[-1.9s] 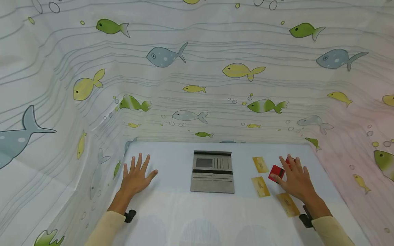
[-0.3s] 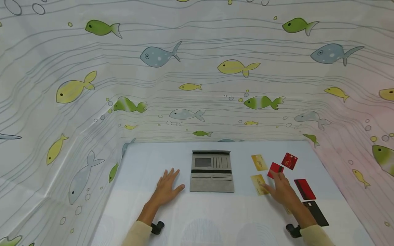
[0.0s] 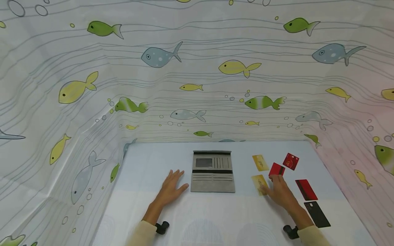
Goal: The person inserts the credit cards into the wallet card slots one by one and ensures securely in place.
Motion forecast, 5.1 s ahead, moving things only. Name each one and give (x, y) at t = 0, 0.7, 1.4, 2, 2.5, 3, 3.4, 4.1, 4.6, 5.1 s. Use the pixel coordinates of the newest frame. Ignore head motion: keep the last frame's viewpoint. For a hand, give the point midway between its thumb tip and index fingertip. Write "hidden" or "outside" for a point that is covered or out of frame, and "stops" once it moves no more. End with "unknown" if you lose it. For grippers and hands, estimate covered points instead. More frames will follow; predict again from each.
gold credit card: (260, 184) (260, 184) (260, 182) (260, 182) (259, 182) (256, 180) (249, 174) (232, 167) (218, 163) (211, 164)
left hand: (182, 180) (189, 181) stops
right hand: (263, 185) (260, 187) (260, 189) (260, 188) (264, 185) (263, 182) (255, 175) (236, 167) (223, 163) (215, 163)

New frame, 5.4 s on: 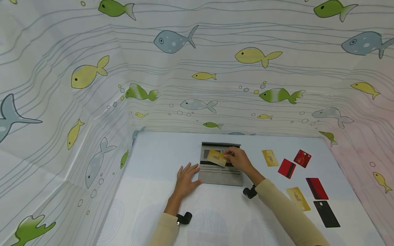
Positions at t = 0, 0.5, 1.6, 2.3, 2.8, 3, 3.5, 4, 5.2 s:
gold credit card: (217, 158) (213, 157) (211, 161) (210, 163) (210, 163) (210, 163) (209, 163) (208, 164) (206, 166)
right hand: (221, 156) (216, 155) (213, 158) (211, 158) (209, 159) (208, 159) (207, 159) (206, 162) (206, 166)

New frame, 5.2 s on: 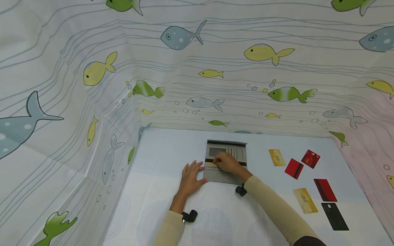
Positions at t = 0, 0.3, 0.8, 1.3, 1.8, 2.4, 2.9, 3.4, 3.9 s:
right hand: (211, 164) (212, 165) (213, 165) (213, 165) (212, 165) (213, 162) (230, 159) (251, 160) (277, 166)

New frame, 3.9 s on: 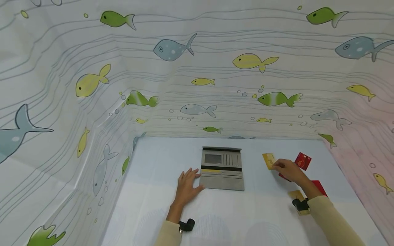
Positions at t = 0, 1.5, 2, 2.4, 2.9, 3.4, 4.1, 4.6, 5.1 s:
black credit card: (327, 215) (327, 215) (328, 217) (328, 216) (328, 215) (328, 214) (322, 204) (302, 187) (276, 174)
right hand: (270, 169) (331, 220) (335, 229) (337, 228) unknown

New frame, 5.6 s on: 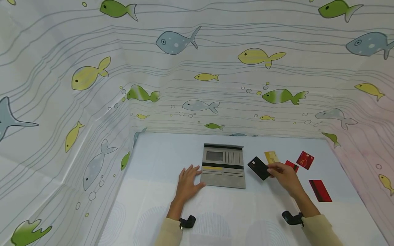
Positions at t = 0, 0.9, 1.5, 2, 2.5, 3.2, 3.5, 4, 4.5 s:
black credit card: (259, 168) (238, 164) (226, 161) (215, 162) (213, 163) (213, 165) stops
right hand: (265, 168) (243, 163) (229, 159) (218, 160) (215, 162) stops

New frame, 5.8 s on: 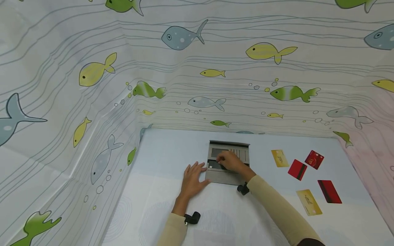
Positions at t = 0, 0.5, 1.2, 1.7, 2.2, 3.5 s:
right hand: (214, 162) (214, 163) (212, 166) (212, 166) (211, 167) (210, 170)

